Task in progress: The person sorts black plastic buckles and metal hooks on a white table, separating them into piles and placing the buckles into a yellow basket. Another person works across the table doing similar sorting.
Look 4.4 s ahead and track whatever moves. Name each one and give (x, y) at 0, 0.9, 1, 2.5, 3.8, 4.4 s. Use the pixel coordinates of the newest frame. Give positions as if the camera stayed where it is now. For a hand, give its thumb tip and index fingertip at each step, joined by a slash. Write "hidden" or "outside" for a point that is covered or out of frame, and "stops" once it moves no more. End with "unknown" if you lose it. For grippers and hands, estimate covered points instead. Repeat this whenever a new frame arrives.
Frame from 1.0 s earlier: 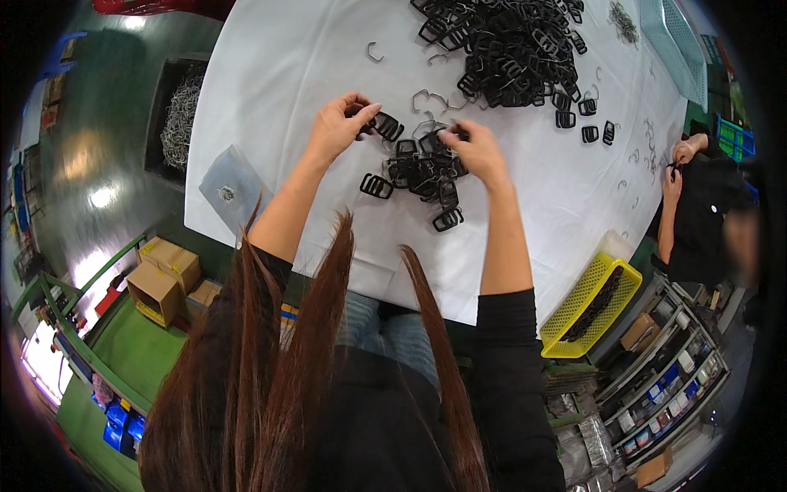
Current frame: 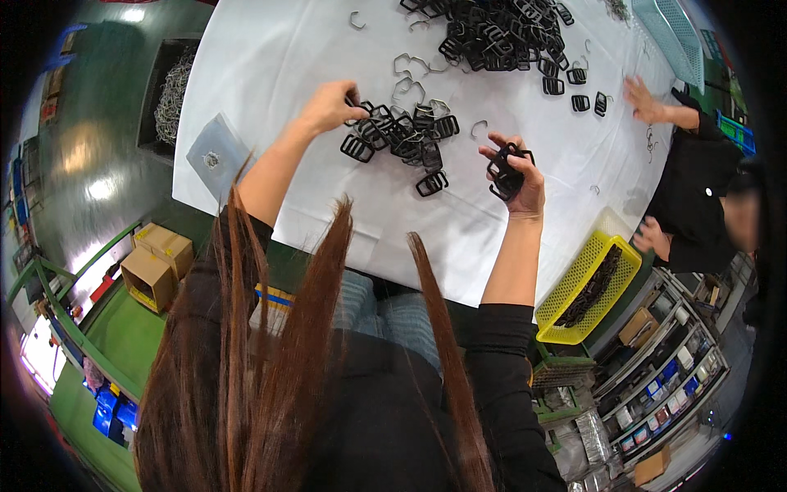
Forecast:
bunch of black plastic buckles: (507, 170) (459, 138) (463, 142) (470, 135) (469, 110) (408, 139)
bunch of black plastic buckles: (357, 107) (385, 135) (386, 135) (377, 91) (373, 113) (314, 140)
left hand: (365, 114)/(356, 102) (398, 148)/(392, 147) (396, 145)/(389, 144) (379, 89)/(377, 84) (372, 110)/(367, 104) (317, 106)/(332, 106)
right hand: (507, 152)/(507, 140) (460, 150)/(467, 134) (463, 153)/(471, 140) (473, 136)/(472, 128) (464, 110)/(485, 109) (407, 137)/(421, 122)

